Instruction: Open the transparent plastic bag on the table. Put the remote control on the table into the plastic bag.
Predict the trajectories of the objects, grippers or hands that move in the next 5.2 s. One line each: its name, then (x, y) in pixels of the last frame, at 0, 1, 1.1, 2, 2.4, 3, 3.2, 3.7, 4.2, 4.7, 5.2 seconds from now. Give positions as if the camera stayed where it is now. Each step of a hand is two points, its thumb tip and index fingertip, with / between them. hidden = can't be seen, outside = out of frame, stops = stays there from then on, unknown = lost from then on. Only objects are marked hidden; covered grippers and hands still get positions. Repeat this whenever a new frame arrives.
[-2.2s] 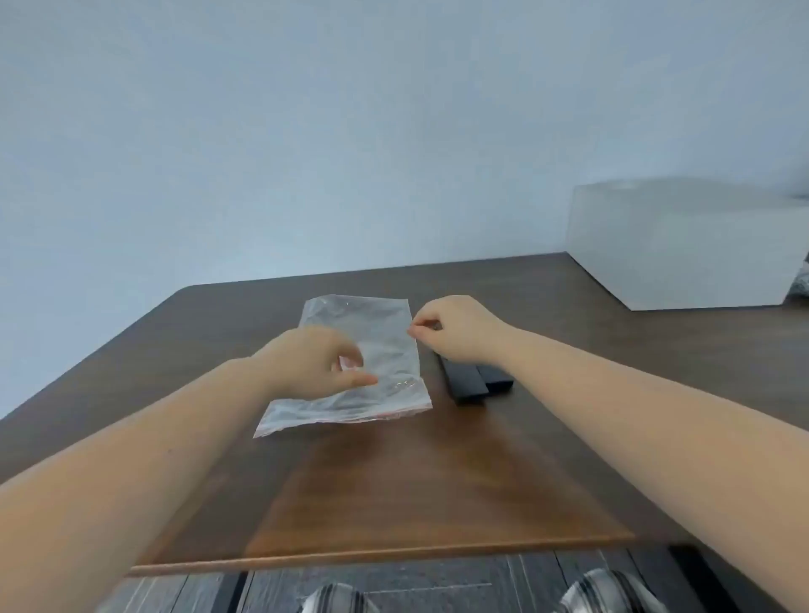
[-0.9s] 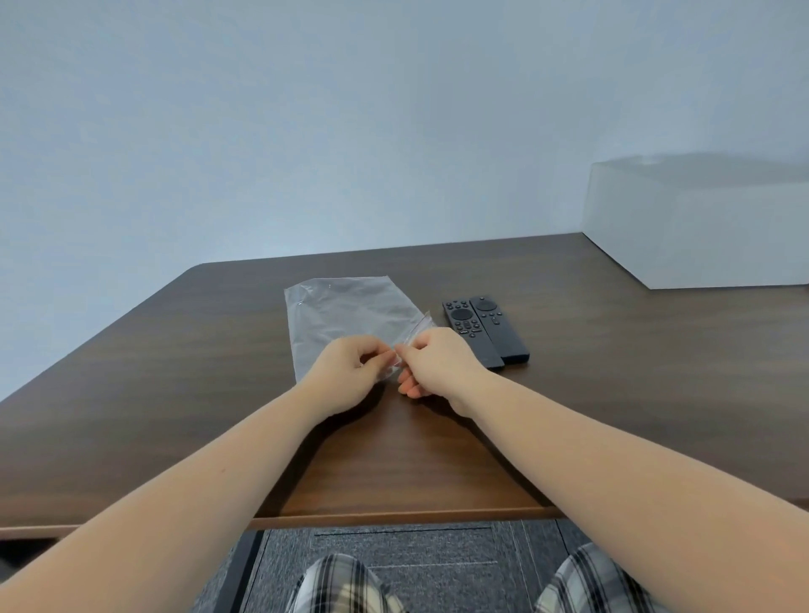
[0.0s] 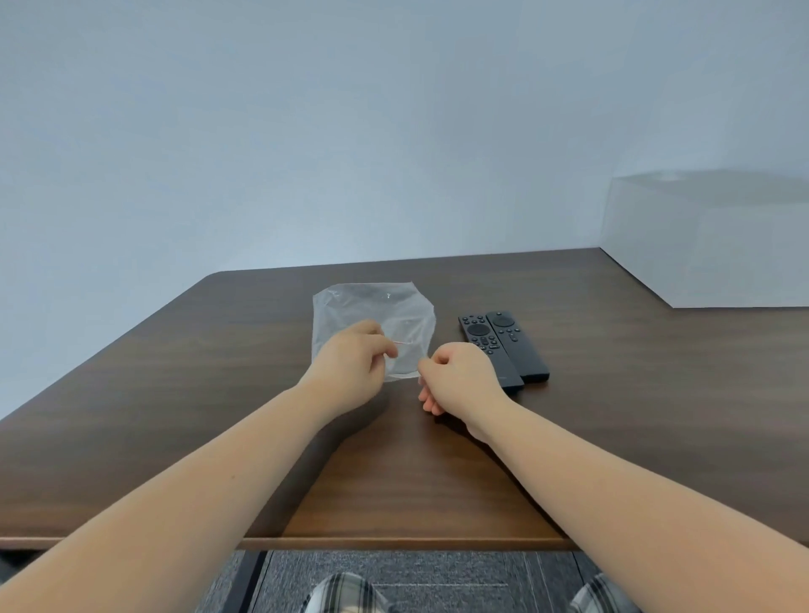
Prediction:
transparent plastic zip bag: (374, 327) (384, 328) (384, 328) (388, 328) (383, 320) (391, 323) (388, 321) (379, 323) (382, 322) (390, 324) (393, 325)
black remote with many buttons: (489, 350) (489, 350) (489, 350) (457, 281) (422, 342) (405, 349) (391, 347) (363, 333) (357, 318) (356, 309) (361, 310)
slim black remote with round pad: (518, 345) (518, 345) (518, 345) (518, 345) (518, 345) (518, 345) (518, 345) (518, 345) (518, 345) (513, 339) (478, 299)
left hand: (377, 349)/(394, 352) (332, 340)/(345, 336) (333, 339)/(348, 330) (355, 347)/(358, 355) (343, 328)/(344, 334) (373, 333)/(374, 338) (376, 326)/(377, 332) (359, 335)/(361, 341) (362, 336)/(362, 343) (373, 337)/(375, 342) (372, 334)/(377, 338)
right hand: (430, 367)/(420, 379) (424, 348)/(443, 370) (444, 351)/(461, 350) (477, 293)/(477, 304) (439, 341)/(437, 341) (401, 355)/(419, 352) (387, 366)/(400, 342) (382, 361)/(385, 365) (390, 356)/(390, 359) (501, 348)/(519, 333) (481, 315)/(480, 310)

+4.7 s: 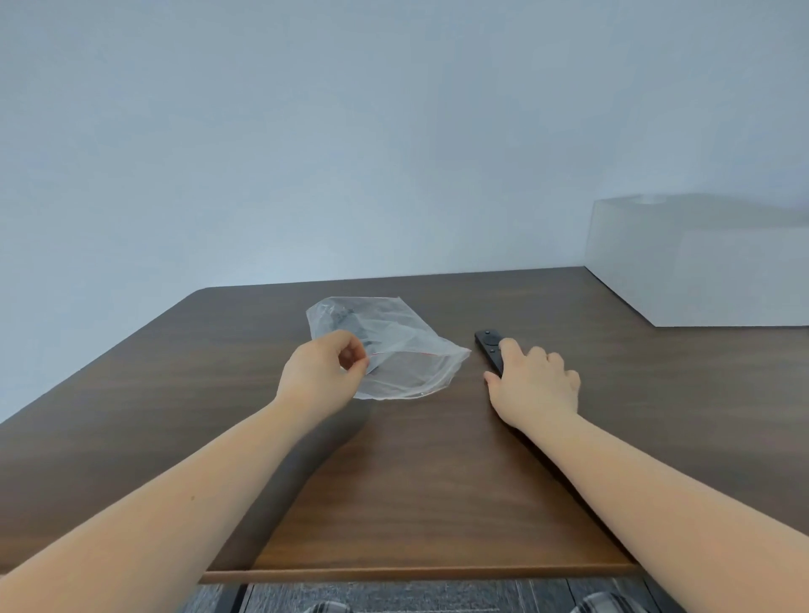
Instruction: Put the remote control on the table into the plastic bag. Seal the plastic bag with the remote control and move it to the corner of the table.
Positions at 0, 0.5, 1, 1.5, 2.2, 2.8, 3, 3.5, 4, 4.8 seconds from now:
transparent plastic zip bag: (379, 344) (382, 345) (380, 338) (377, 335) (375, 339) (374, 341) (365, 338) stops
slim black remote with round pad: (502, 359) (465, 321) (434, 375) (402, 367) (392, 357) (374, 340) (370, 332) (370, 335) (364, 332) (360, 329)
left hand: (362, 358)/(364, 362) (361, 354)/(367, 358) (362, 344)/(368, 348) (365, 349)/(368, 357) (356, 361)/(362, 366) (373, 406)/(362, 384) (333, 388)/(346, 376) (345, 381)/(347, 380) (333, 372)/(338, 374) (332, 371)/(338, 372)
right hand: (490, 368)/(508, 353) (470, 336)/(469, 331) (425, 377)/(441, 380) (388, 365)/(407, 356) (405, 380)/(408, 389) (408, 378)/(403, 389) (412, 353)/(397, 355) (376, 375)/(378, 360) (359, 366)/(356, 367) (340, 365)/(335, 367)

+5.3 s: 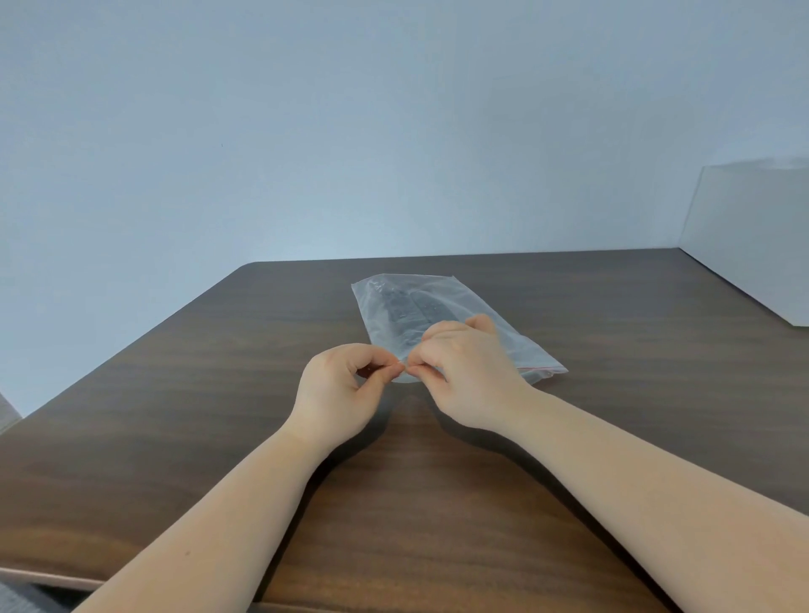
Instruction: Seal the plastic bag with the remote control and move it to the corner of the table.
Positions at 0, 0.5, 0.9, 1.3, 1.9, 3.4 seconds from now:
transparent plastic zip bag: (435, 325) (433, 323) (422, 324) (427, 324) (431, 334) (615, 292)
black remote with many buttons: (401, 316) (404, 317) (402, 316) (405, 319) (408, 325) (593, 277)
slim black remote with round pad: (431, 316) (433, 319) (433, 320) (434, 322) (436, 329) (613, 284)
left hand: (398, 364)/(402, 368) (374, 354)/(377, 365) (359, 354)/(364, 365) (346, 355)/(352, 367) (342, 319)/(354, 380) (604, 305)/(572, 294)
right hand: (409, 358)/(409, 375) (456, 359)/(456, 371) (490, 358)/(489, 371) (526, 336)/(525, 356) (552, 345)/(542, 356) (674, 298)/(650, 278)

